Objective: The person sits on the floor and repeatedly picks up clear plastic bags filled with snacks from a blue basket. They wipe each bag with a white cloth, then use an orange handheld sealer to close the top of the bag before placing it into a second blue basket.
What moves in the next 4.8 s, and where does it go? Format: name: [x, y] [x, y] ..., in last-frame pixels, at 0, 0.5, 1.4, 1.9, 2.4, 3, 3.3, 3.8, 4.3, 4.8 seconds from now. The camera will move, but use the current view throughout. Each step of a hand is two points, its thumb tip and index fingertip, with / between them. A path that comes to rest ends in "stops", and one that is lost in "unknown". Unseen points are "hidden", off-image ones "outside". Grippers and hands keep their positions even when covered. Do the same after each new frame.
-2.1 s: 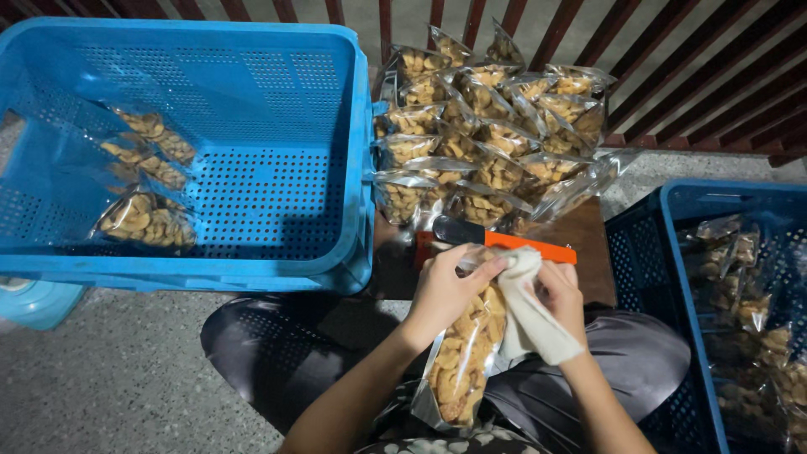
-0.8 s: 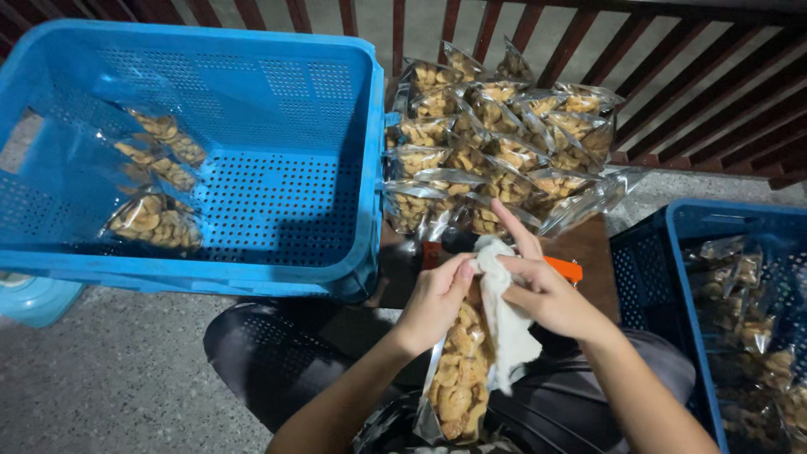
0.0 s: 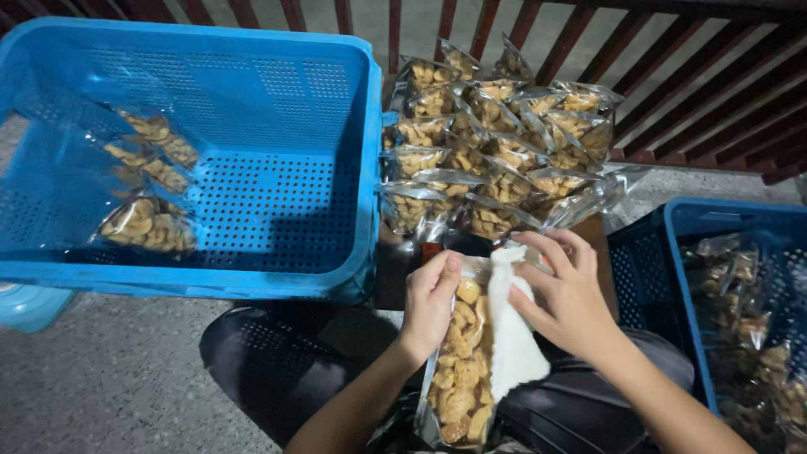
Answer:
white cloth: [511, 325] [569, 287] [513, 317] [500, 294] [513, 268] [488, 234] [493, 235] [491, 275] [464, 252] [457, 283]
clear bag of snacks: [462, 356] [471, 319] [455, 334] [455, 305] [490, 242] [445, 221] [451, 201] [438, 194] [450, 197] [430, 211]
left hand: [457, 256]/[469, 270] [473, 254]/[477, 257] [475, 252]/[477, 254] [470, 216]/[467, 226] [507, 225]/[501, 194] [454, 248]/[473, 220] [465, 228]/[491, 213] [398, 186]/[435, 167] [421, 224]/[451, 191] [414, 209]/[424, 192]
right hand: [512, 295]/[516, 275] [593, 267]/[588, 253] [519, 296]/[516, 277] [524, 271]/[525, 254] [498, 282]/[513, 241] [479, 231]/[502, 187] [464, 257]/[506, 201] [478, 276]/[504, 225] [453, 300]/[452, 260] [448, 298]/[470, 255]

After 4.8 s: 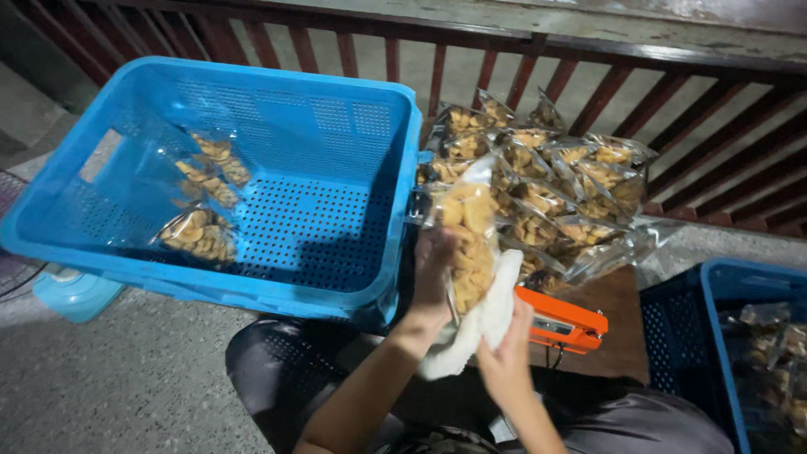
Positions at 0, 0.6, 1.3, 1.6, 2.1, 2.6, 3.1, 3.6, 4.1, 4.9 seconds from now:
white cloth: [484, 318] [691, 406] [648, 399] [640, 372] [454, 315] [338, 198] [355, 191] [364, 208] [470, 342] [497, 374]
clear bag of snacks: [464, 246] [753, 319] [639, 278] [625, 281] stops
clear bag of snacks: [195, 235] [195, 235] [195, 235] [195, 235] [195, 235] [195, 235] [207, 211] [270, 188] [408, 353] [441, 364]
left hand: [450, 242]/[460, 228] [723, 321]/[753, 278] [634, 280]/[654, 248] [628, 335]/[631, 289] [420, 244]/[434, 226] [214, 172]/[199, 169] [170, 186]/[173, 186] [179, 195]/[180, 178] [377, 299]/[373, 289] [444, 309]/[430, 296]
right hand: [474, 332]/[499, 293] [704, 329]/[762, 316] [631, 300]/[672, 282] [647, 325]/[646, 312] [456, 255]/[435, 256] [326, 190]/[323, 168] [318, 183]/[310, 158] [372, 229]/[358, 197] [475, 321]/[462, 300] [487, 333]/[491, 316]

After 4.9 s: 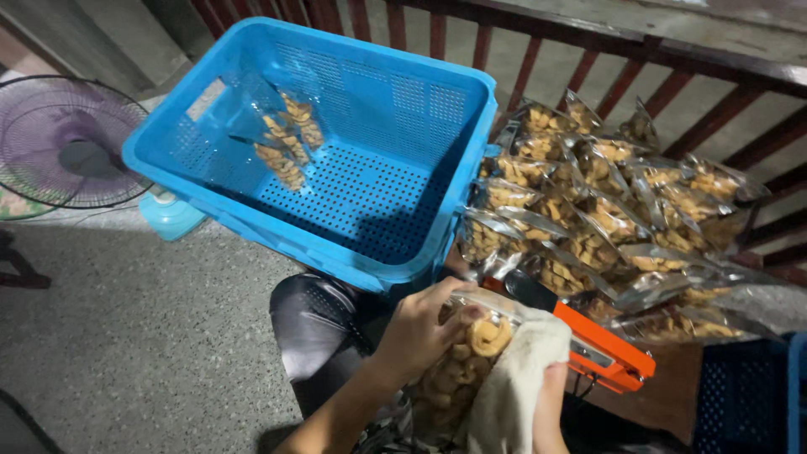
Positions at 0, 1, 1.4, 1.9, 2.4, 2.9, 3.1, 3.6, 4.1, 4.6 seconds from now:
white cloth: [520, 385] [513, 341] [510, 343] [510, 356] [510, 364] [548, 329] [530, 338] [536, 338] [566, 339] [553, 306]
clear bag of snacks: [464, 359] [459, 382] [457, 382] [460, 369] [457, 374] [467, 366] [458, 371] [475, 378] [497, 353] [494, 336]
left hand: [477, 308]/[466, 292] [486, 307]/[481, 289] [477, 290]/[480, 297] [470, 283]/[489, 284] [473, 289]/[490, 290] [490, 292]/[497, 290] [493, 309]/[494, 305] [505, 297]/[513, 286] [511, 262]/[507, 281] [507, 247]/[508, 259]
right hand: [518, 342]/[526, 326] [514, 333]/[528, 304] [513, 317]/[492, 294] [530, 332]/[535, 306] [533, 340]/[536, 313] [545, 324]/[538, 292] [528, 310]/[520, 285] [555, 331]/[544, 300] [590, 332]/[588, 295] [575, 303]/[576, 267]

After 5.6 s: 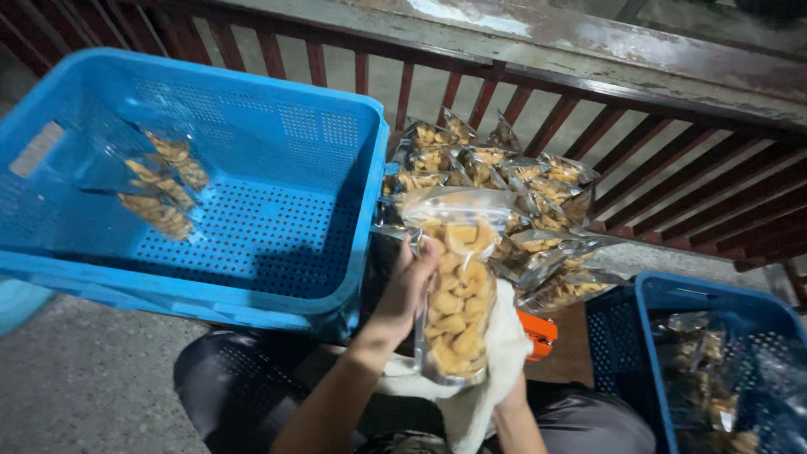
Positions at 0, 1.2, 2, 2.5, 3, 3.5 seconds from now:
white cloth: [494, 363] [505, 325] [536, 380] [462, 330] [460, 343] [457, 325]
clear bag of snacks: [459, 290] [475, 293] [571, 313] [458, 264] [447, 273] [438, 264]
left hand: [431, 241]/[434, 221] [483, 315]/[474, 257] [574, 326]/[581, 283] [444, 275]/[452, 235] [438, 277]/[421, 262] [424, 295]/[421, 285]
right hand: [477, 330]/[469, 306] [468, 330]/[491, 299] [556, 383]/[585, 330] [460, 292]/[464, 272] [444, 301]/[445, 280] [476, 285]/[474, 273]

